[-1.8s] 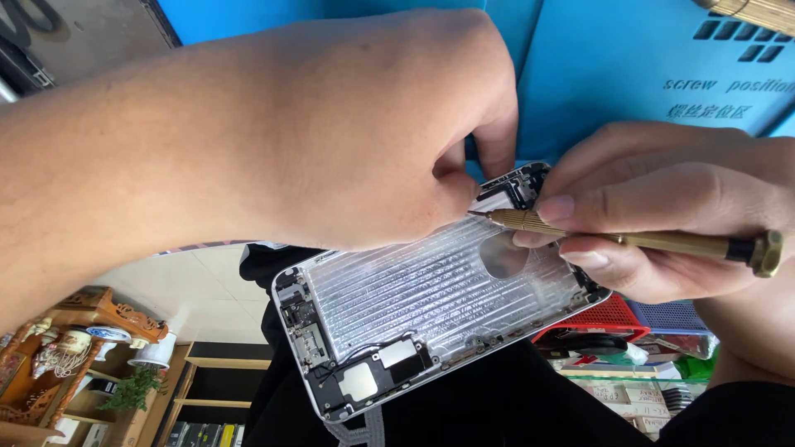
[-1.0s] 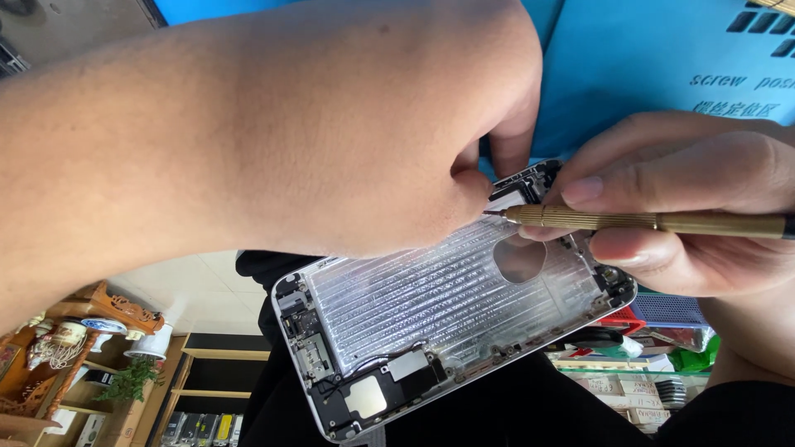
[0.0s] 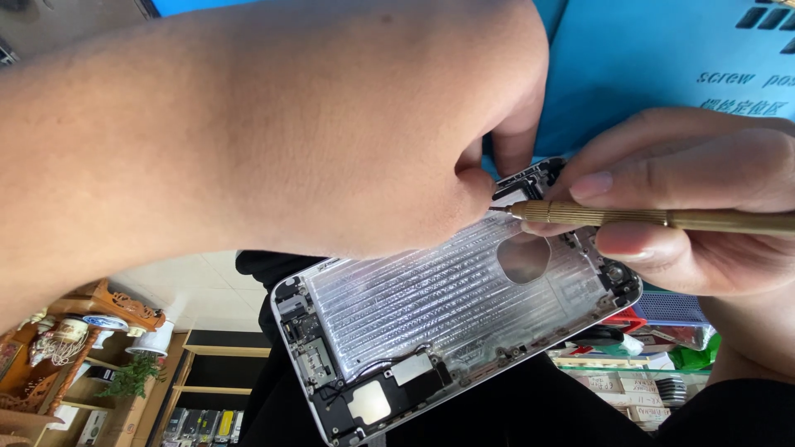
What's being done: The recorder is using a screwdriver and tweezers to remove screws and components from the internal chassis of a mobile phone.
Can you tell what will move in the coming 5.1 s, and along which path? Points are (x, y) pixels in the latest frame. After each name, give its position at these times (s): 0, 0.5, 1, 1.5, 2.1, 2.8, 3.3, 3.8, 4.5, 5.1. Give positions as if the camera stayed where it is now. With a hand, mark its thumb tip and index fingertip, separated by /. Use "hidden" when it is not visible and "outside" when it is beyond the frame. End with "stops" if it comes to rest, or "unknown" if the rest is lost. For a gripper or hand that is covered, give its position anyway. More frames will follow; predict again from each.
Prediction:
silver phone rear housing: (450, 305) (437, 302) (431, 295) (438, 285) (454, 273) (466, 261) (452, 255) (454, 243) (451, 236) (452, 230)
brass screwdriver with black band: (658, 219) (642, 226) (617, 289) (522, 232) (577, 252) (594, 252) (565, 246) (566, 232) (559, 231) (532, 201)
left hand: (450, 186)/(452, 187) (439, 179)/(456, 171) (420, 182)/(468, 160) (386, 142)/(452, 127) (422, 141)/(473, 114) (447, 130)/(470, 125) (444, 124)/(464, 136) (442, 120)/(464, 126) (442, 114)/(464, 125) (445, 111)/(470, 118)
right hand: (613, 244)/(585, 183) (588, 247)/(584, 182) (576, 325)/(553, 234) (540, 311)/(535, 239) (583, 273)/(584, 227) (604, 263)/(612, 208) (564, 252)/(574, 184) (551, 241)/(582, 184) (541, 248)/(570, 189) (527, 241)/(575, 212)

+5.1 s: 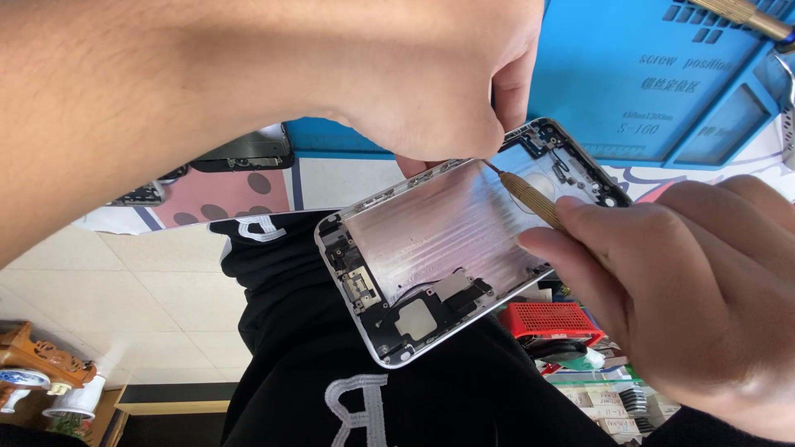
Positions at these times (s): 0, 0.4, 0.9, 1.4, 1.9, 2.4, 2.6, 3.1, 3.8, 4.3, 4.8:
silver phone rear housing: (467, 241) (492, 239) (467, 330) (420, 227) (456, 186) (491, 106) (516, 68) (563, 52) (576, 38) stops
brass screwdriver with black band: (547, 211) (707, 257) (660, 81) (490, 31) (743, 73) (724, 92) (732, 83) (724, 116) (687, 155) (679, 148) (688, 159)
left hand: (466, 134)/(485, 141) (464, 153)/(501, 151) (467, 276)/(506, 246) (374, 174)/(406, 130) (417, 134)/(448, 87) (460, 54)/outside outside (538, 59)/outside (575, 162)/(604, 135) (576, 161)/(579, 139) (579, 158)/(582, 129)
right hand: (542, 247)/(586, 219) (696, 288)/(724, 260) (683, 98)/(689, 67) (461, 23)/outside (748, 90)/(746, 68) (789, 100)/(734, 85) (780, 83)/(742, 67) (755, 105)/(737, 87) (686, 135)/(685, 131) (685, 132)/(686, 131) (680, 150)/(689, 135)

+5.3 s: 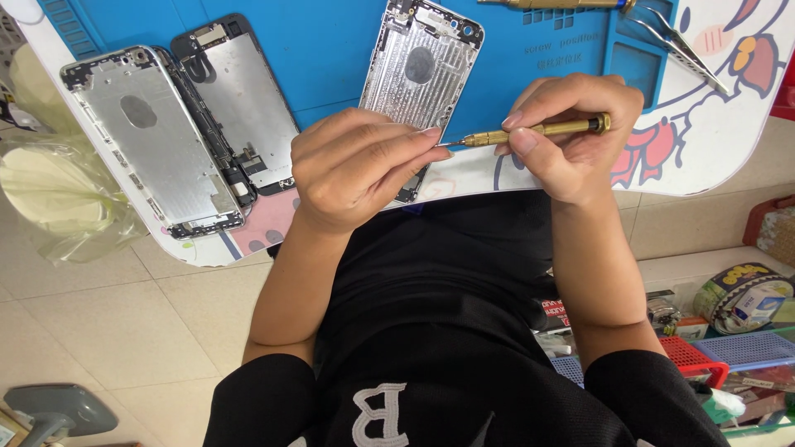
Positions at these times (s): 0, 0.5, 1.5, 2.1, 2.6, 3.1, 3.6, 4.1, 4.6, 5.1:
silver phone rear housing: (414, 91) (414, 91) (428, 165) (422, 151) (403, 139) (413, 127) (456, 222) (436, 248) (436, 265) (451, 271)
brass screwdriver with black band: (524, 133) (542, 101) (607, 219) (581, 213) (531, 212) (531, 192) (506, 275) (496, 311) (495, 327) (524, 332)
left hand: (450, 153)/(432, 136) (455, 161)/(369, 58) (437, 264)/(409, 108) (365, 129)/(406, 100) (337, 131)/(387, 110) (326, 118)/(425, 83) (390, 222)/(450, 232) (358, 244)/(482, 234) (363, 248)/(495, 254) (379, 261)/(492, 261)
right hand: (516, 127)/(519, 126) (539, 103)/(544, 97) (621, 234)/(639, 211) (587, 224)/(599, 206) (532, 217)/(545, 204) (532, 185)/(534, 175) (472, 269)/(499, 262) (466, 298)/(495, 296) (472, 315)/(491, 315) (495, 342)/(526, 354)

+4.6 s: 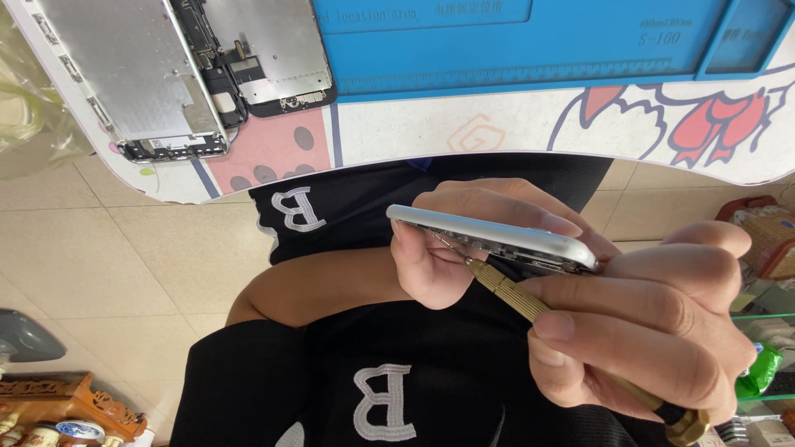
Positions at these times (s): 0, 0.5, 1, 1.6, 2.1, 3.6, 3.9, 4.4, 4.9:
silver phone rear housing: (492, 243) (513, 253) (512, 241) (513, 240) (516, 238) (525, 252) (516, 202) (496, 29) outside
brass screwdriver with black band: (565, 333) (591, 340) (572, 324) (570, 319) (565, 312) (576, 246) (633, 253) (647, 58) (634, 54)
left hand: (389, 209)/(563, 236) (413, 228)/(555, 245) (445, 250)/(577, 262) (415, 208)/(555, 235) (434, 216)/(534, 220) (453, 170)/(510, 200) (466, 122)/(533, 152) outside outside
right hand: (530, 313)/(563, 318) (545, 346)/(595, 370) (532, 309)/(602, 316) (530, 299)/(607, 308) (528, 285)/(595, 309) (574, 279)/(616, 257) (607, 267)/(640, 249) (693, 45)/(686, 69) (672, 28)/(660, 52)

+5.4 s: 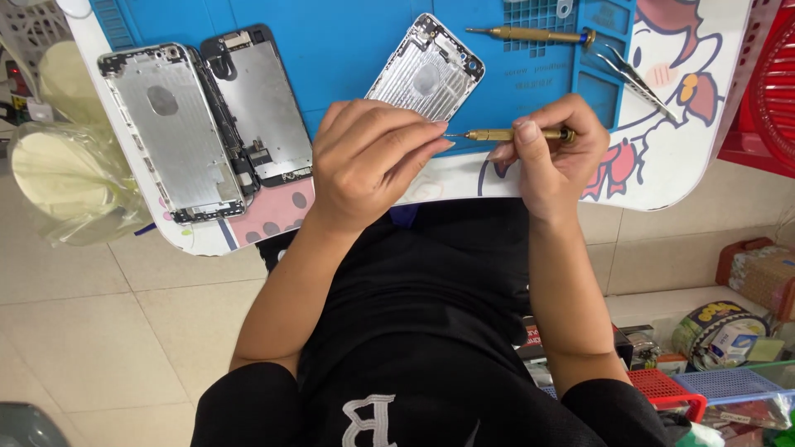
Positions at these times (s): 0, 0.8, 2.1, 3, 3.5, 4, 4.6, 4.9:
silver phone rear housing: (416, 92) (416, 92) (416, 92) (416, 92) (416, 92) (441, 135) (465, 229) (443, 261)
brass screwdriver with black band: (509, 134) (505, 146) (503, 150) (502, 150) (536, 119) (550, 155) (526, 236) (508, 283)
left hand: (451, 144)/(438, 129) (444, 154)/(428, 149) (436, 151)/(425, 151) (438, 156)/(428, 154) (448, 167)/(389, 42) (457, 188)/(410, 66) (405, 196)/(446, 181) (370, 236)/(466, 225)
right hand: (524, 120)/(532, 129) (518, 128)/(524, 142) (512, 135)/(524, 145) (510, 136)/(523, 144) (550, 119)/(555, 116) (559, 155)/(565, 147) (525, 234)/(548, 224) (498, 284)/(513, 271)

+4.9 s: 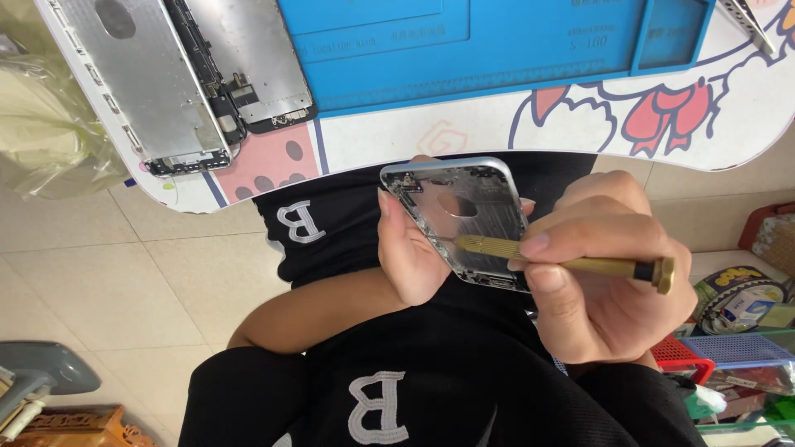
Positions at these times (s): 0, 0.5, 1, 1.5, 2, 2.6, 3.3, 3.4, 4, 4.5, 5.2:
silver phone rear housing: (462, 223) (444, 250) (442, 253) (447, 254) (440, 246) (443, 237) (480, 238) (484, 241) (462, 230) (488, 233) (496, 233)
brass screwdriver with black band: (547, 256) (496, 300) (500, 303) (494, 295) (491, 291) (500, 283) (507, 268) (506, 268) (510, 264) (524, 255) (533, 255)
left hand: (373, 190)/(489, 180) (347, 230)/(488, 265) (356, 226)/(509, 254) (356, 246)/(492, 256) (346, 235)/(508, 245) (344, 224)/(516, 231) (385, 238)/(445, 234) (385, 241)/(427, 242) (364, 224)/(503, 219) (386, 225)/(445, 216) (391, 230)/(445, 234)
right hand: (534, 257)/(555, 241) (484, 306)/(518, 294) (495, 311)/(525, 287) (487, 304)/(514, 285) (485, 301)/(512, 284) (493, 294)/(518, 277) (495, 277)/(524, 260) (494, 272)/(528, 256) (500, 273)/(534, 253) (516, 264)/(538, 244) (518, 261)/(543, 244)

